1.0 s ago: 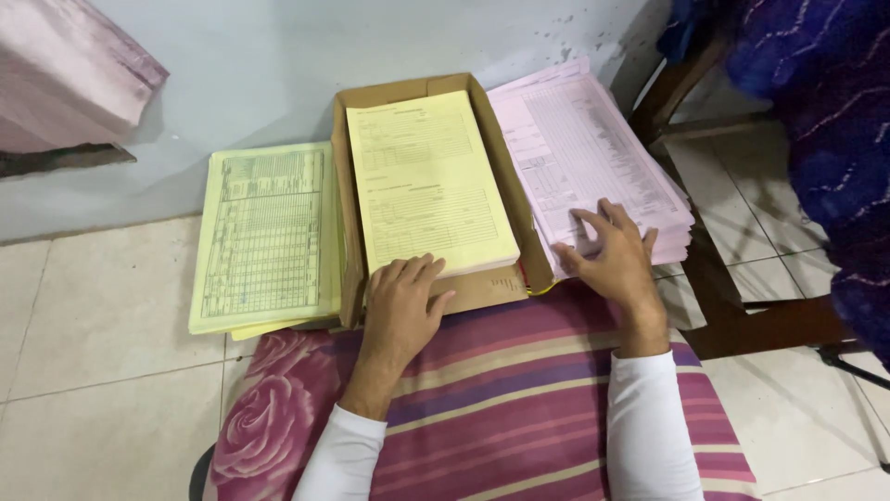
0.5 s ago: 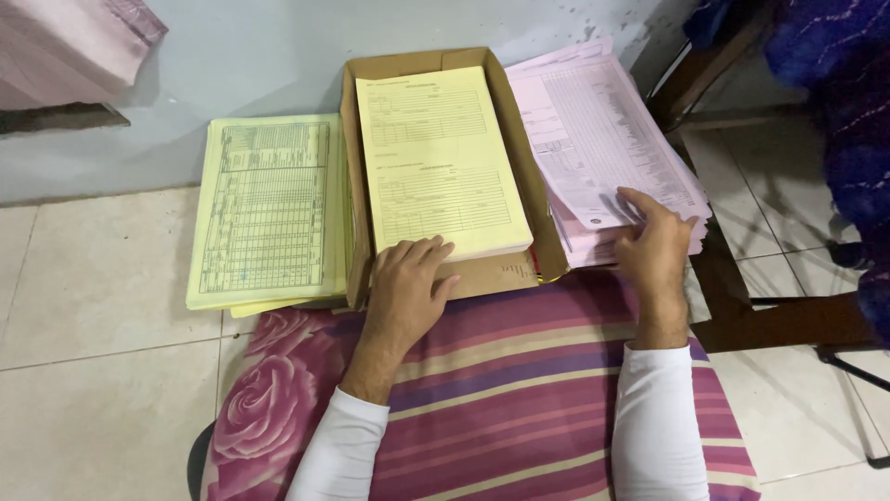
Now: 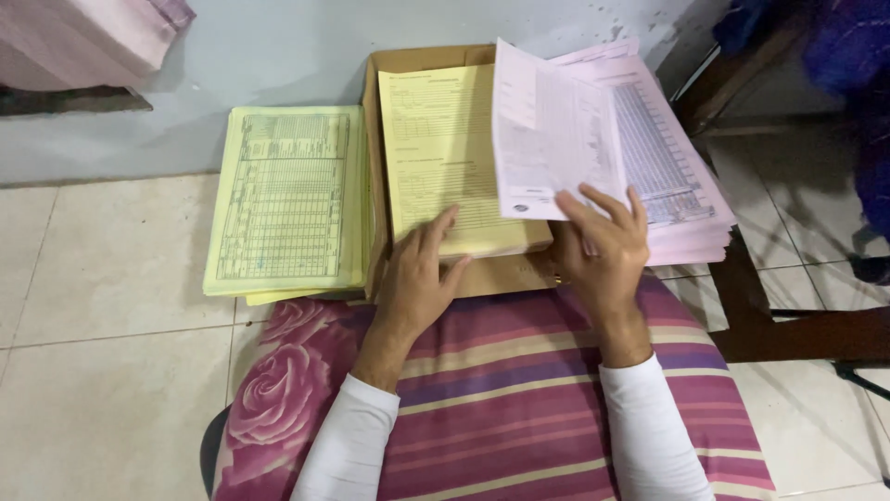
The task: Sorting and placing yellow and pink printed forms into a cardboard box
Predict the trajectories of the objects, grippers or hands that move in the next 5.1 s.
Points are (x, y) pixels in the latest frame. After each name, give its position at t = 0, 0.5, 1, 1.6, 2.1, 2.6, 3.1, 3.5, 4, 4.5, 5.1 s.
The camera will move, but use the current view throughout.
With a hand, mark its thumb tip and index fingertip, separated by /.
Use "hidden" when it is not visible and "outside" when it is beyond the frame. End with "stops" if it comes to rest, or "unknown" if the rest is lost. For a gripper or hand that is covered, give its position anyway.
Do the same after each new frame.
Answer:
pink printed form with light table and logo: (559, 136) (472, 153) (461, 156) (458, 153) (453, 151) (453, 151) (453, 151) (453, 151) (453, 151) (453, 151) hidden
pale yellow-green printed table form: (285, 198) (285, 198) (285, 198) (285, 198) (285, 198) (285, 198) (273, 186) (294, 172) (424, 154) (442, 169) (447, 160)
left hand: (468, 259)/(457, 210) (435, 251)/(439, 246) (447, 266)/(423, 221) (440, 249)/(423, 214) (437, 243)/(423, 202) (336, 252)/(276, 212) (292, 257)/(282, 221) (284, 207)/(289, 186) (464, 255)/(476, 240) (427, 262)/(435, 229) (462, 265)/(415, 224)
right hand: (572, 215)/(562, 197) (493, 246)/(487, 235) (496, 255)/(508, 210) (495, 251)/(512, 210) (491, 253)/(509, 220) (486, 248)/(502, 222) (490, 242)/(503, 221) (493, 242)/(505, 217) (506, 236)/(563, 168) (535, 236)/(529, 231) (530, 241)/(520, 224)

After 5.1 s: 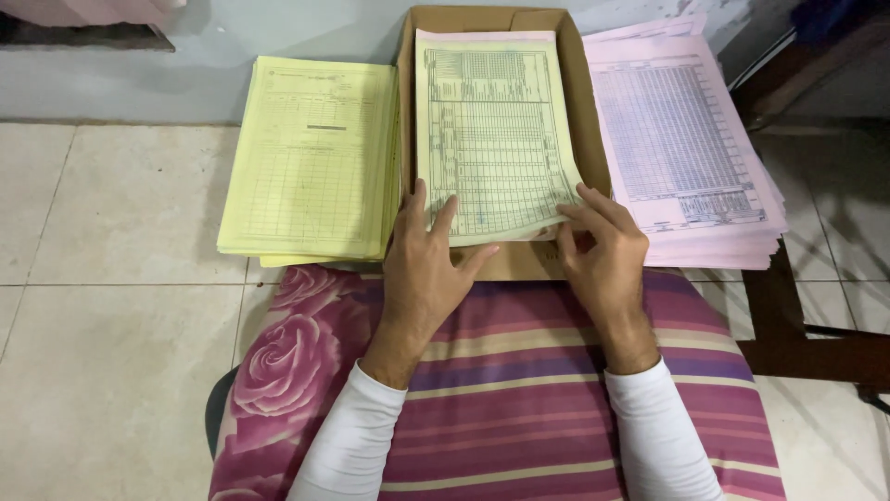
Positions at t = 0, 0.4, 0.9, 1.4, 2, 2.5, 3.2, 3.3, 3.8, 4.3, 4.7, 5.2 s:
pink printed form with dark blue grid: (672, 136) (672, 136) (672, 136) (672, 136) (663, 134) (533, 121) (497, 142) (496, 139) (490, 137) (483, 130) (483, 127) (488, 124)
left hand: (496, 247)/(452, 200) (473, 240)/(450, 203) (462, 231)/(450, 197) (461, 233)/(441, 198) (455, 231)/(438, 198) (475, 239)/(423, 169) (472, 246)/(447, 207) (463, 240)/(447, 206) (461, 237)/(444, 204) (455, 224)/(438, 189) (477, 229)/(459, 185) (496, 248)/(482, 218)
right hand: (567, 228)/(560, 210) (543, 240)/(542, 198) (533, 228)/(541, 187) (621, 232)/(656, 197) (690, 221)/(686, 208) (524, 219)/(510, 213) (513, 251)/(529, 213) (512, 250)/(527, 211) (510, 245)/(523, 205) (506, 231)/(520, 195) (505, 229)/(517, 204) (495, 245)/(496, 225)

